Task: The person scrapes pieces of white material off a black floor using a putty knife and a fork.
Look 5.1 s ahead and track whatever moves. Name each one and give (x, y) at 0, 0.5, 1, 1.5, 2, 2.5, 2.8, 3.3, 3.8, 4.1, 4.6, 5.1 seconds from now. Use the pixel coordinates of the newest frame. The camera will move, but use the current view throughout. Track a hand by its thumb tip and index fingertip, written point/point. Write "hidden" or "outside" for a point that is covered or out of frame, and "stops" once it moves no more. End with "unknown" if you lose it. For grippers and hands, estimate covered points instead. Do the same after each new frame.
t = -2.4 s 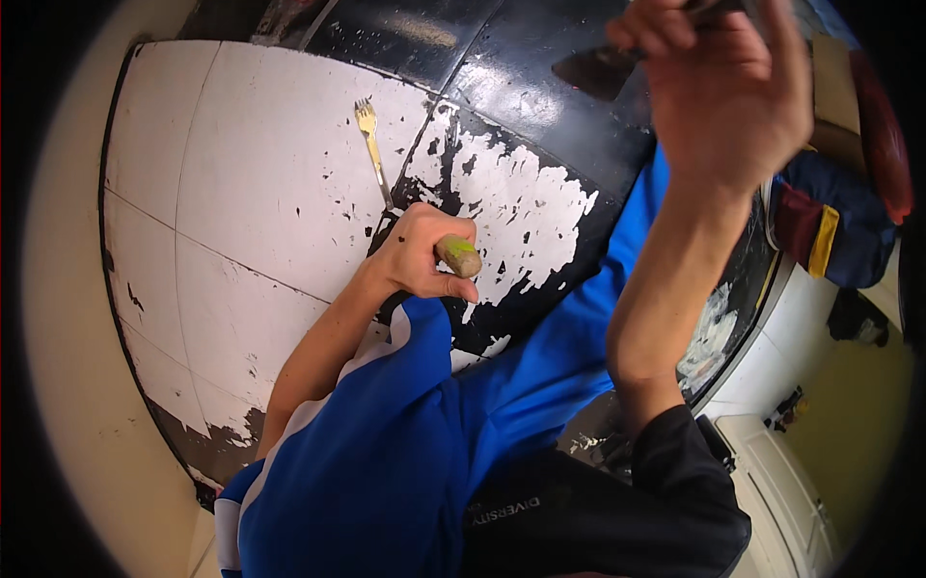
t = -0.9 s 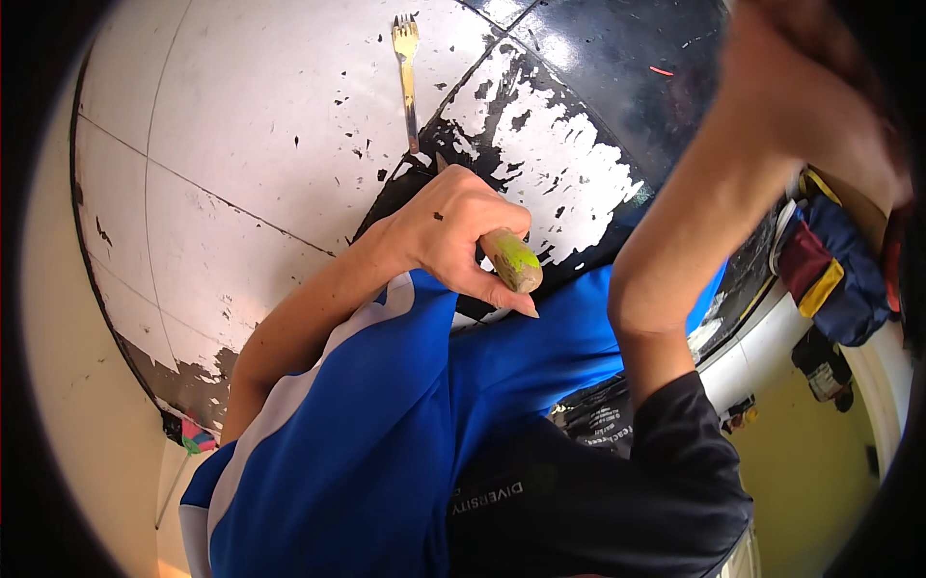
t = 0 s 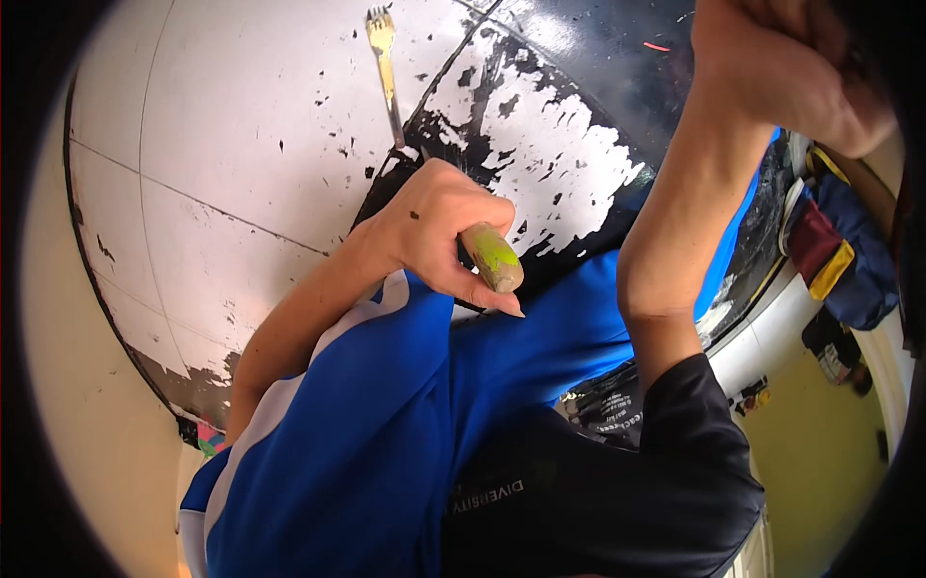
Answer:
small dark metal scraper: hidden hidden hidden hidden hidden hidden hidden hidden outside (527, 23) (538, 20) outside

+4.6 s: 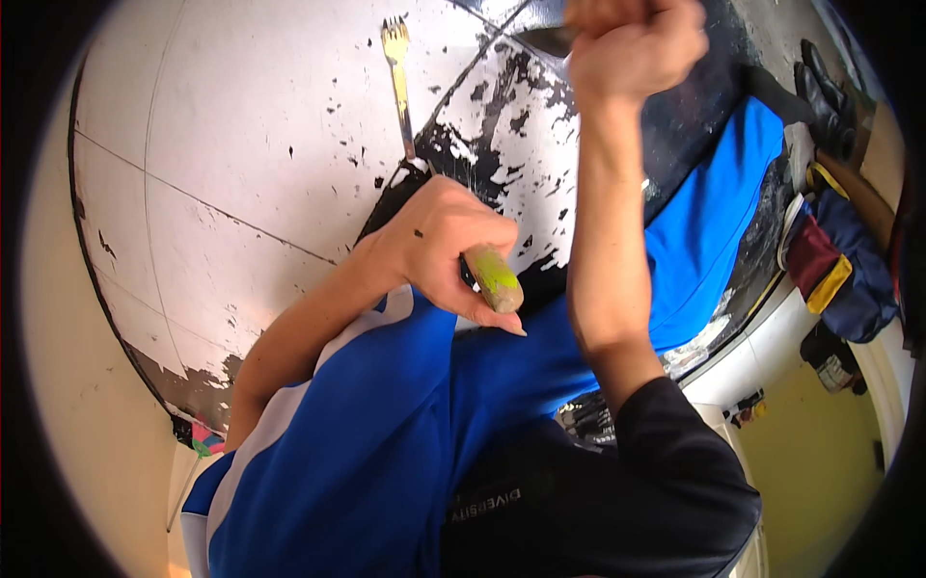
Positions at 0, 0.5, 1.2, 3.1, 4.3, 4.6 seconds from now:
putty knife with green-stained wooden handle: (480, 260) (485, 259) (491, 257) (497, 84) outside (519, 61)
small dark metal scraper: (558, 40) (598, 20) (534, 67) (656, 40) (607, 99) hidden
left hand: (511, 329)/(464, 260) (516, 331)/(472, 261) (520, 325)/(475, 259) (523, 60)/(522, 57) unknown
right hand: outside/(646, 28) outside/(720, 16) outside/(582, 32) outside/(736, 7) (716, 54)/(673, 96) unknown

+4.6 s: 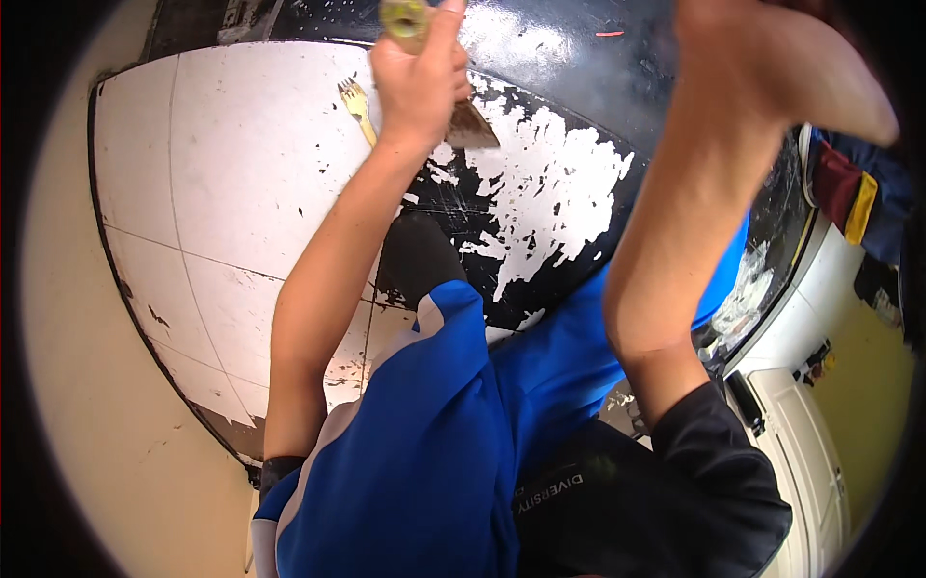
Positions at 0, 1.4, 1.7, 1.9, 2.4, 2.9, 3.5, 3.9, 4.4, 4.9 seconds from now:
putty knife with green-stained wooden handle: (446, 87) (365, 41) (455, 101) (407, 92) (452, 1) (394, 66) (453, 120) (454, 168) (412, 21) (473, 41)
small dark metal scraper: hidden (524, 56) (519, 29) (515, 8) (684, 2) (470, 123) (653, 57) (475, 120) (534, 226) (616, 232)
left hand: (444, 7)/(425, 47) outside (477, 6)/(456, 38) outside/(360, 28) outside outside/(347, 11) (464, 32)/(454, 59) (452, 88)/(448, 115) unknown

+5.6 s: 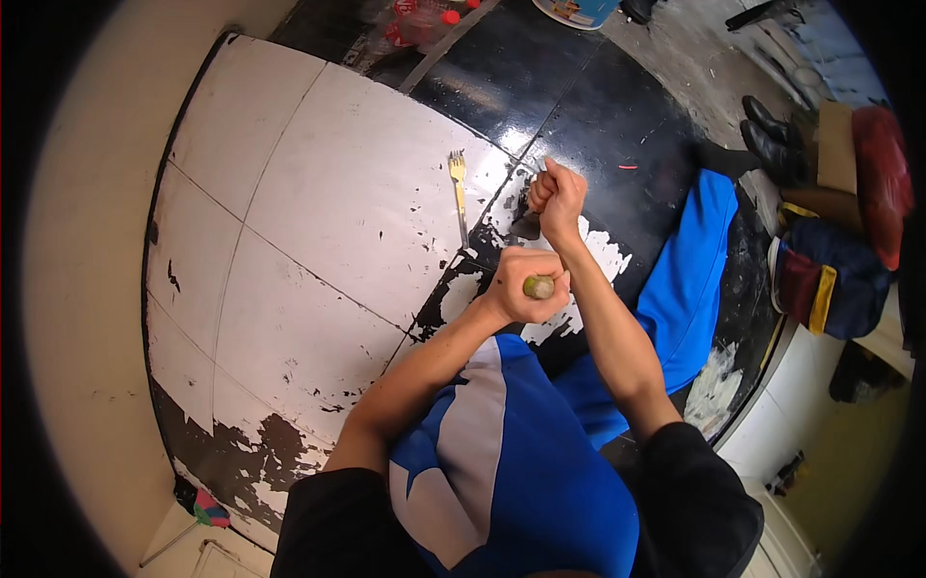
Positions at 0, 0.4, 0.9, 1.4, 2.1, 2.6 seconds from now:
putty knife with green-stained wooden handle: (535, 286) (554, 170) (477, 217) (443, 223) (303, 272) (297, 446)
small dark metal scraper: (530, 221) (548, 257) (546, 321) (526, 257) (530, 265) (394, 222)
left hand: (564, 276)/(551, 281) (606, 145)/(578, 177) (491, 189)/(488, 206) (442, 190)/(438, 209) (283, 284)/(284, 278) (311, 454)/(304, 454)
right hand: (550, 158)/(555, 192) (563, 217)/(555, 234) (548, 328)/(547, 316) (527, 275)/(532, 264) (530, 287)/(539, 282) (408, 299)/(418, 275)

